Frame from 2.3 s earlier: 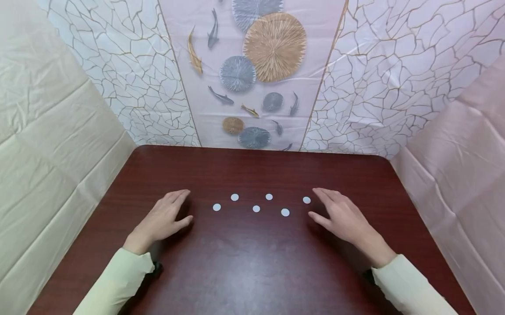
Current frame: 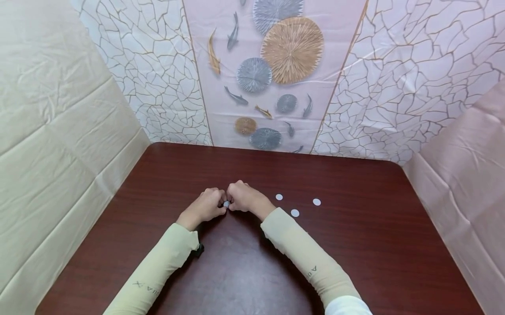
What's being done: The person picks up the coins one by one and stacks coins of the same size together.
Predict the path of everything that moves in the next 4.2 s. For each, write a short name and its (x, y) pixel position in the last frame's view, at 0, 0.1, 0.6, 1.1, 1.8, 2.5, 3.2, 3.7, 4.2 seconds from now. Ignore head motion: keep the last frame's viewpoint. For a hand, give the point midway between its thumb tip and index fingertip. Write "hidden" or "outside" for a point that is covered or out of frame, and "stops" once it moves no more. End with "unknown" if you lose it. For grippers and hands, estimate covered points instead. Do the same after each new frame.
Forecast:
silver coin: (226, 204) (226, 204) (226, 204) (229, 208) (236, 219) stops
left hand: (230, 205) (230, 205) (230, 206) (233, 210) (240, 220) stops
right hand: (235, 206) (236, 206) (237, 206) (240, 211) (247, 221) (253, 200) stops

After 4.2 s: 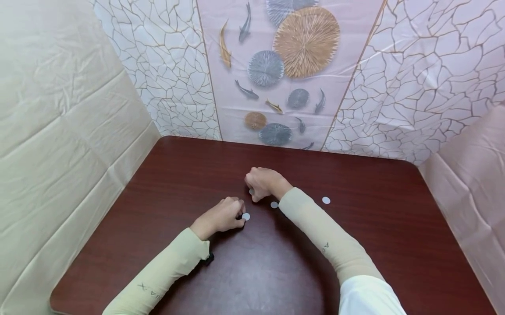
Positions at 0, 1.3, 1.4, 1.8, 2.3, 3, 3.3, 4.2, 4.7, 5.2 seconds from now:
silver coin: (252, 192) (256, 204) (255, 206) (250, 213) (248, 215) stops
right hand: (261, 193) (263, 206) (262, 207) (258, 213) stops

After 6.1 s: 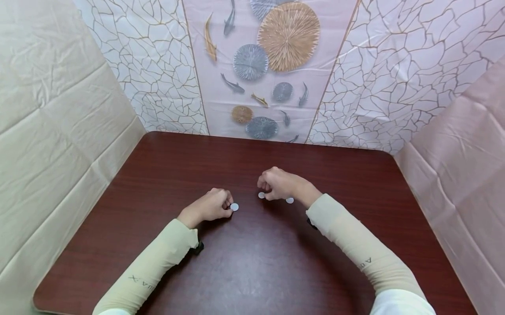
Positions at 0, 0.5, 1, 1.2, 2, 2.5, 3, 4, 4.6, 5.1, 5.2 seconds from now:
small silver coin: (262, 195) (262, 195) (262, 195) (262, 195) (277, 203) (294, 209) (302, 212) stops
left hand: (236, 208) (237, 207) (236, 207) (237, 207) (236, 208) (237, 208) (237, 208) (239, 199) (267, 185) (278, 184) (279, 185)
right hand: (267, 191) (267, 195) (268, 196) (270, 196) (284, 203) (301, 210) (307, 212) stops

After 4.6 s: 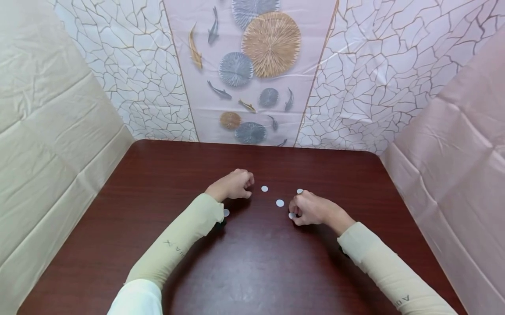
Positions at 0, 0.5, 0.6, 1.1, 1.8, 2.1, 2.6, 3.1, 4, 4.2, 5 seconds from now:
small silver coin: (264, 188) (264, 188) (264, 188) (265, 189) (268, 188) (269, 188) (271, 188) (269, 193) (284, 210) (288, 214) (293, 215)
left hand: (257, 189) (267, 188) (268, 188) (269, 189) (271, 189) (272, 190) (274, 189) (273, 194) (289, 213) (292, 216) (294, 216)

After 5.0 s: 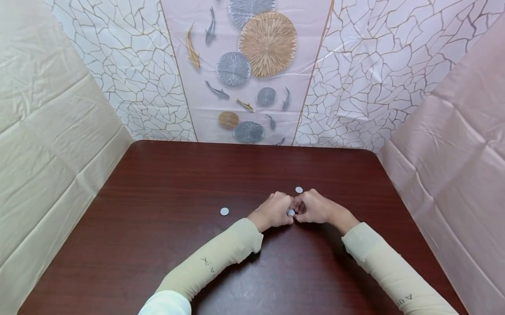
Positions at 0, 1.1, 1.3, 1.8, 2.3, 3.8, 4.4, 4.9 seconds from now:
large silver coin: (279, 201) (279, 201) (279, 201) (279, 201) (279, 201) (279, 201) (277, 205) (266, 212)
left hand: (293, 214) (293, 213) (293, 213) (293, 213) (283, 201) (282, 202) (279, 206) (268, 214)

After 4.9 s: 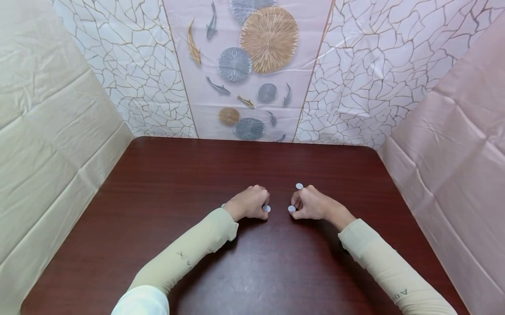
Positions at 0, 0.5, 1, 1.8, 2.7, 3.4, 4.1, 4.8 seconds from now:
large silver coin: (267, 208) (263, 209) (257, 211) stops
large silver coin: (299, 186) (299, 186) (299, 186) (299, 186) (298, 186) (298, 186) (293, 188) (278, 196)
left hand: (269, 210) (266, 210) (261, 211) stops
right hand: (297, 210) (298, 210) (304, 199) (304, 186) (303, 187) (303, 187) (299, 189) (284, 197)

